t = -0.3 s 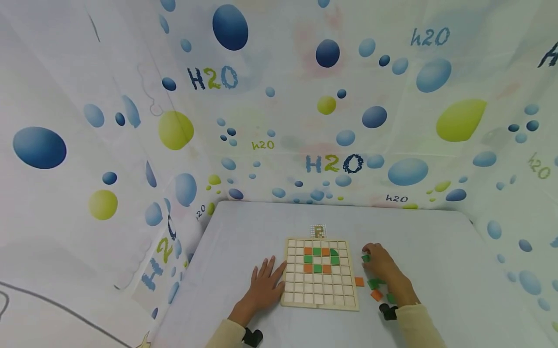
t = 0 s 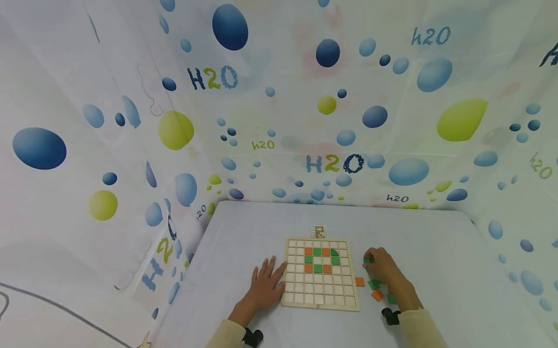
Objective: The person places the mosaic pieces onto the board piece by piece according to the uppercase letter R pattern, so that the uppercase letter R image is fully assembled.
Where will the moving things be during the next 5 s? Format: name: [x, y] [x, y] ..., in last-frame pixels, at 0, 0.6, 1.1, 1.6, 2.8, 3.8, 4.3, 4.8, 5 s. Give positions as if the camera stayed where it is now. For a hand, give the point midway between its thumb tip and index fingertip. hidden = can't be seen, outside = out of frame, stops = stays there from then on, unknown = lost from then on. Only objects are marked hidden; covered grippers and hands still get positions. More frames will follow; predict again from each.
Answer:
green quarter-circle tile: [367, 260] [364, 268] [341, 270] [336, 269] stops
green square tile: hidden hidden hidden hidden [384, 279] [380, 275] [376, 272] [364, 266] [357, 264]
right hand: [358, 262] [354, 269] [331, 272] [328, 272] [372, 277] [372, 275] [368, 273] [356, 266] [349, 264]

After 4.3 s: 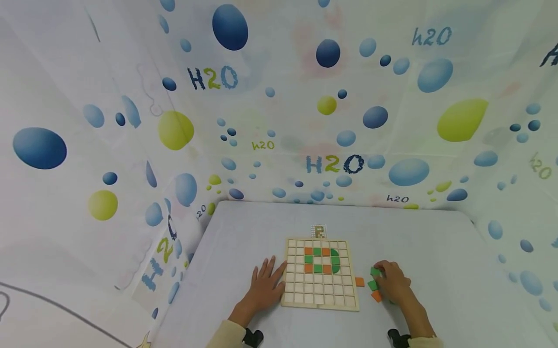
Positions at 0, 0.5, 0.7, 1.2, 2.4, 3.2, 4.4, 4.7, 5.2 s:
green square tile: [376, 272] [363, 266] [357, 264] [318, 273] [310, 277] stops
orange square tile: [359, 281] [359, 281] [359, 281] [359, 281] [359, 281] [359, 281] [359, 282] [359, 281] [348, 278]
right hand: [368, 273] [356, 266] [348, 264] [310, 274] [300, 281] [356, 276] [352, 284] [351, 283] [341, 276]

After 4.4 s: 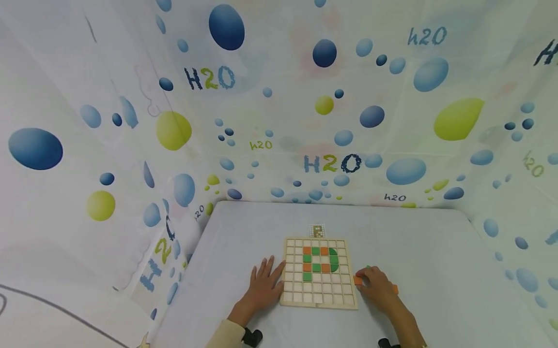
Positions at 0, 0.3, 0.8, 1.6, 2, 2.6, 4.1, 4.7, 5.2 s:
orange square tile: [357, 280] [357, 280] [346, 276] [318, 280] stops
green square tile: [370, 276] [370, 276] [370, 276] [370, 276] [370, 276] hidden [359, 272] [362, 271] [366, 272]
right hand: [350, 283] [349, 282] [339, 275] [309, 280] [309, 281] [341, 266] [353, 273] [356, 272] [387, 281]

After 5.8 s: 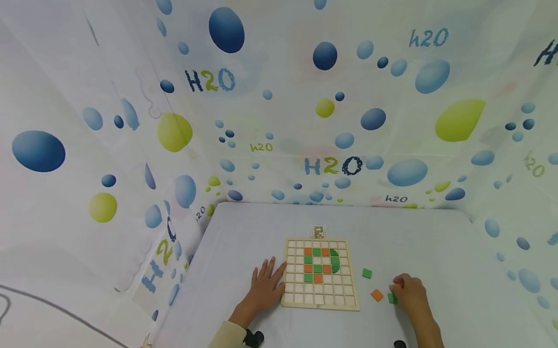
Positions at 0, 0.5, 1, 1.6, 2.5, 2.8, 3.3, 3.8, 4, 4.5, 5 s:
orange square tile: [398, 286] [394, 283] [381, 273] [325, 278] [309, 286] stops
right hand: [388, 285] [389, 285] [374, 273] [317, 278] [300, 288] [300, 289] [319, 278] [362, 271] [359, 271] [359, 274] [349, 277]

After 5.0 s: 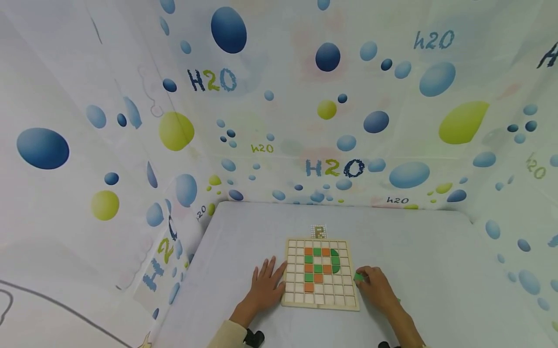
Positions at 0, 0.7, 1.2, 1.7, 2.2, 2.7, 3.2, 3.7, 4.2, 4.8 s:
green square tile: [358, 277] [330, 288] stops
green square tile: [395, 302] [395, 302] [395, 302] [395, 302] [394, 302] [394, 302] [395, 305] [370, 306] [328, 296] [309, 301]
right hand: [349, 279] [320, 292] [320, 294] [337, 295] [366, 296] [374, 299] [385, 304] [362, 308] [318, 298] [299, 304]

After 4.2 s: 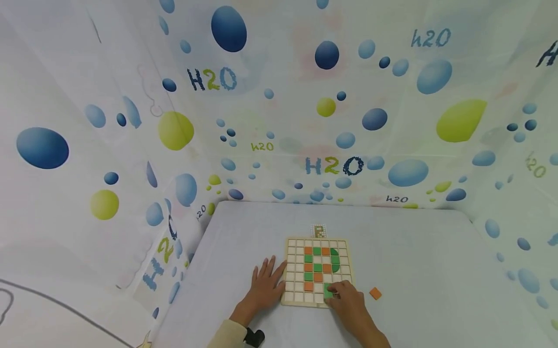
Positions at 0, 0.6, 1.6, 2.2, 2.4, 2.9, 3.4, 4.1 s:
green square tile: [329, 294] [309, 299] stops
orange square tile: [376, 293] [376, 293] hidden [375, 292] [377, 292] [373, 288] [356, 286] [339, 300]
right hand: [319, 296] [300, 302] [341, 284] [366, 290] [369, 293] [366, 289] [348, 286] [331, 305]

